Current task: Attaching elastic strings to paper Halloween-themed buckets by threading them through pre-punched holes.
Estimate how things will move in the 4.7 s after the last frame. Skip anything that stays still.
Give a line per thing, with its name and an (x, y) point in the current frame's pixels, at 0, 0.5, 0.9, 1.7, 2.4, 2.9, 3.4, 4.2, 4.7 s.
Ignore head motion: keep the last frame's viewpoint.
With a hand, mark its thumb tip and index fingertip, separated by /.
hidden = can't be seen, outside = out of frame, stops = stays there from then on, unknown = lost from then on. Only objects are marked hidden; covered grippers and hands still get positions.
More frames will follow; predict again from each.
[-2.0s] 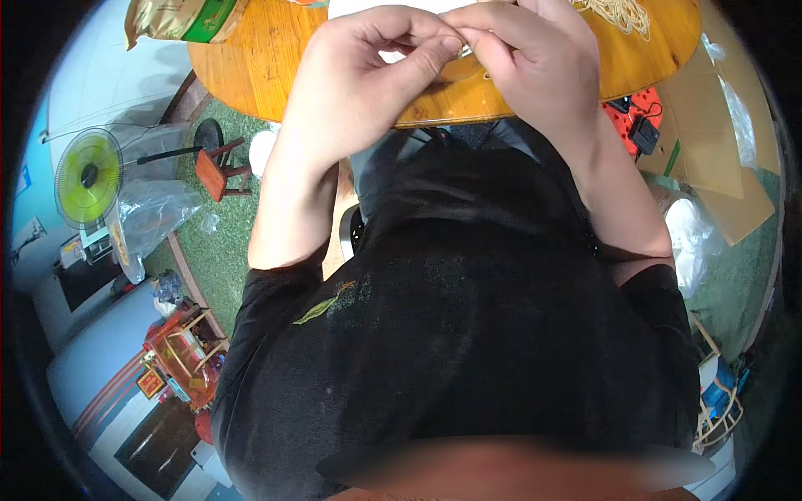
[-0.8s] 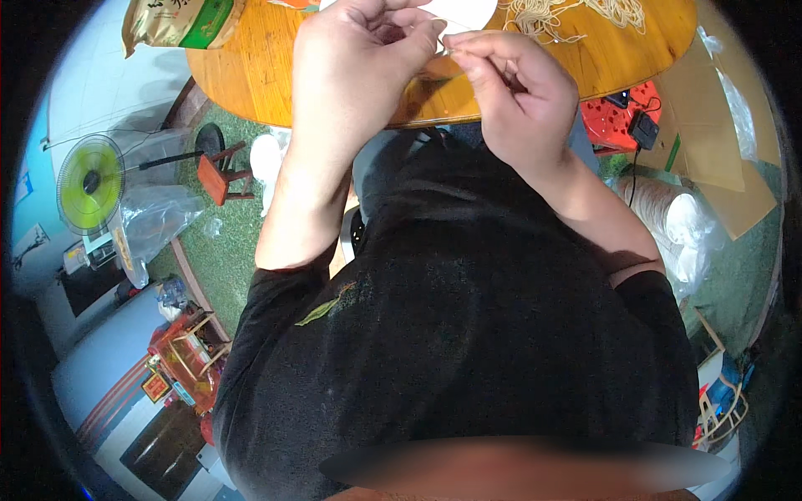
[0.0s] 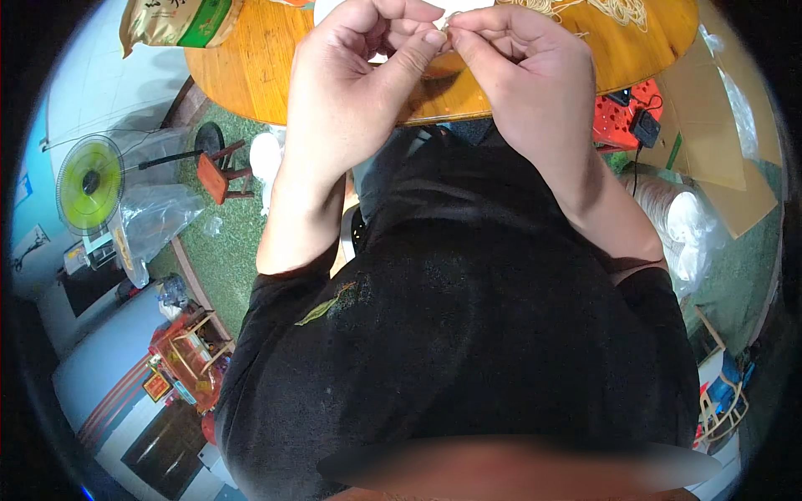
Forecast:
orange Halloween paper bucket: (441, 55) (441, 55) (441, 55) (441, 55) (441, 55) (441, 55) (453, 27) outside outside
beige elastic string: (447, 25) (444, 27) (452, 22) (454, 25) (454, 33) (469, 32) (460, 81) stops
left hand: (437, 37)/(436, 19) (445, 44)/(440, 25) (451, 38)/(449, 34) (432, 41)/(438, 27) (440, 27)/(453, 21) (452, 23)/(453, 34) (423, 23)/(423, 20) (457, 70)/(450, 55) (444, 74)/(443, 63)
right hand: (468, 30)/(464, 33) (456, 31)/(447, 35) (461, 29)/(482, 17) (463, 22)/(475, 17) (468, 33)/(482, 22) (478, 47)/(502, 37) (491, 104)/(498, 79) (470, 110)/(473, 105) (449, 132)/(451, 84)

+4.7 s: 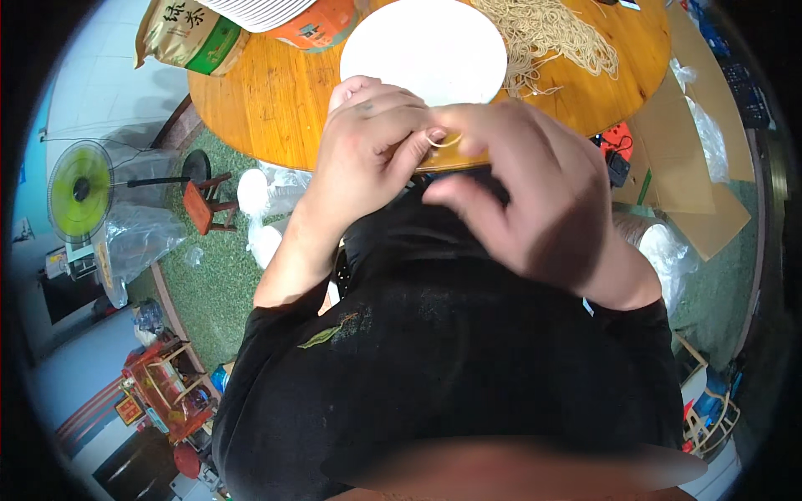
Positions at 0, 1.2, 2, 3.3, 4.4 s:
orange Halloween paper bucket: (424, 53) (410, 73) (364, 56) (389, 96) (392, 92)
beige elastic string: (444, 142) (420, 144) (504, 104) (455, 24) (475, 66)
left hand: (433, 131)/(433, 121) (415, 131)/(409, 126) (296, 74)/(286, 64) (359, 89)/(365, 71) (411, 114)/(387, 98)
right hand: (438, 188)/(442, 149) (434, 157)/(442, 143) (591, 133)/(588, 134) (455, 44)/(433, 41) (450, 79)/(437, 73)

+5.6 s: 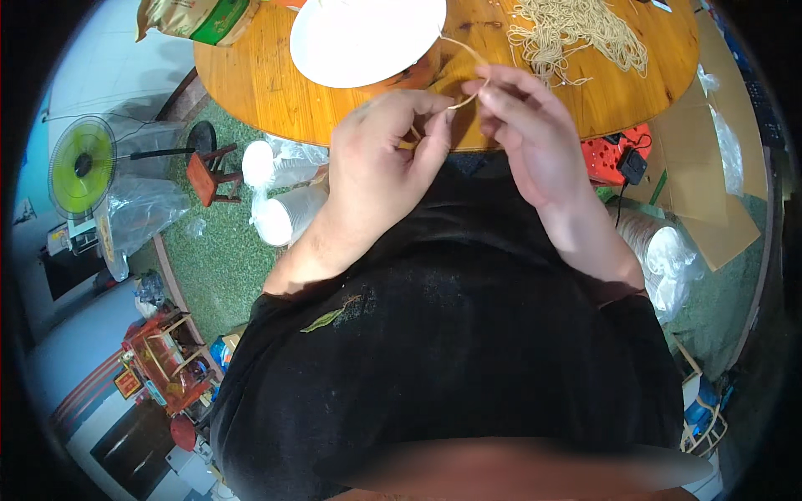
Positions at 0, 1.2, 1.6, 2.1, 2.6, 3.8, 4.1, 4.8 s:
orange Halloween paper bucket: (370, 35) (400, 55) (400, 57) (402, 68) (397, 72) (400, 66) (422, 87) (329, 39)
beige elastic string: (482, 83) (444, 76) (447, 76) (449, 78) (443, 72) (421, 32) (441, 61) (436, 66)
left hand: (444, 117)/(440, 108) (383, 49)/(394, 31) (389, 52)/(403, 35) (400, 66)/(416, 55) (413, 66)/(423, 57) (434, 54)/(438, 41) (432, 69)/(431, 68) (434, 48)/(424, 47)
right hand: (496, 86)/(487, 72) (437, 82)/(447, 80) (429, 82)/(445, 78) (425, 81)/(440, 78) (429, 76)/(438, 74) (451, 9)/(431, 10) (436, 31)/(427, 24) (455, 53)/(459, 47)

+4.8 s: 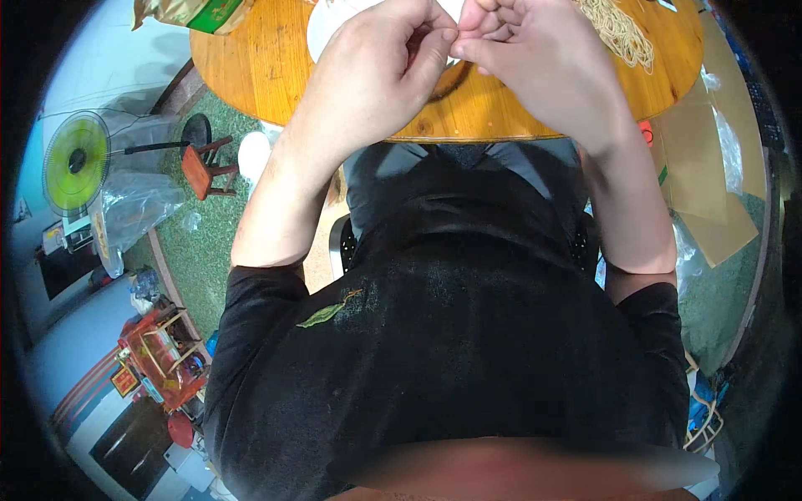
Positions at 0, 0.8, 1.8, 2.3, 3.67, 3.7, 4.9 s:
orange Halloween paper bucket: (341, 19) (440, 45) stops
beige elastic string: (454, 50) (470, 43) (462, 35) (476, 64) (495, 25) (496, 24) (508, 66)
left hand: (452, 32)/(442, 31) (471, 55)/(472, 36) (447, 16)/(445, 24) (446, 12)/(435, 24) (507, 11)/(513, 2) (506, 10)/(511, 2) (507, 59)/(515, 52)
right hand: (473, 39)/(478, 33) (484, 47)/(488, 13) (481, 60)/(480, 60) (487, 73)/(496, 73) (488, 42)/(480, 48) (490, 44)/(483, 49) (512, 74)/(519, 72)

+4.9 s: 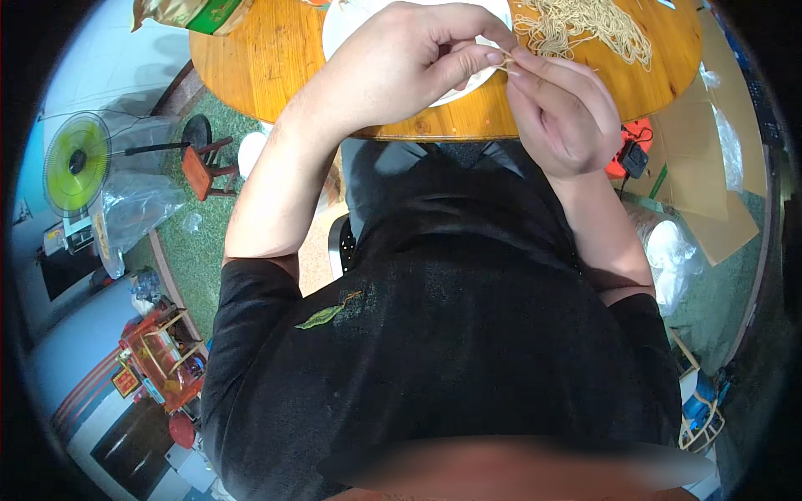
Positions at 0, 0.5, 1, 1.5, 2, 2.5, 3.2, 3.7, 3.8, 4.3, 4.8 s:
orange Halloween paper bucket: (457, 63) (479, 49) (412, 27) outside hidden hidden hidden hidden hidden hidden hidden
beige elastic string: (504, 63) (495, 77) (491, 72) (450, 36) hidden hidden hidden hidden hidden hidden hidden
left hand: (502, 55)/(510, 48) (475, 45)/(462, 42) (474, 130)/(477, 72) (476, 87)/(462, 42) (417, 71)/(388, 41) (415, 74)/(397, 58) (418, 73)/(401, 62) (416, 72)/(402, 62) (416, 72)/(402, 60) (417, 71)/(405, 60) (413, 71)/(397, 56)
right hand: (508, 70)/(515, 68) (506, 98)/(519, 100) (522, 73)/(530, 49) (571, 99)/(599, 19) unknown

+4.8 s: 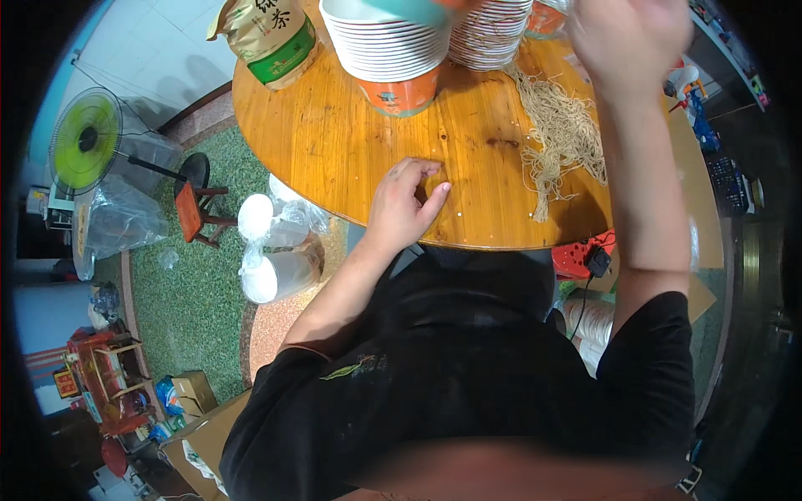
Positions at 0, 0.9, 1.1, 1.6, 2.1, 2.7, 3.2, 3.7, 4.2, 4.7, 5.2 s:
orange Halloween paper bucket: (420, 9) (478, 165) (473, 172) (482, 164) (481, 165) (468, 146) (460, 130) (470, 144) stops
beige elastic string: hidden hidden hidden hidden hidden hidden hidden (540, 186) (536, 220) (507, 246) (484, 254)
left hand: (446, 184)/(436, 169) (438, 208)/(419, 138) (432, 208)/(415, 144) (459, 195)/(460, 170) (457, 196)/(454, 171) (462, 185)/(459, 177) (464, 181)/(459, 163) (488, 212)/(490, 190) (512, 244)/(514, 218) (494, 247)/(494, 243) (480, 254)/(470, 255)
right hand: outside (528, 187)/(556, 100) (505, 188)/(537, 110) (497, 199)/(534, 142) (480, 196)/(520, 141) (483, 184)/(517, 116) (545, 185)/(556, 173) (550, 187)/(557, 180) (546, 227)/(550, 224) (516, 252)/(526, 244) (492, 257)/(495, 250)

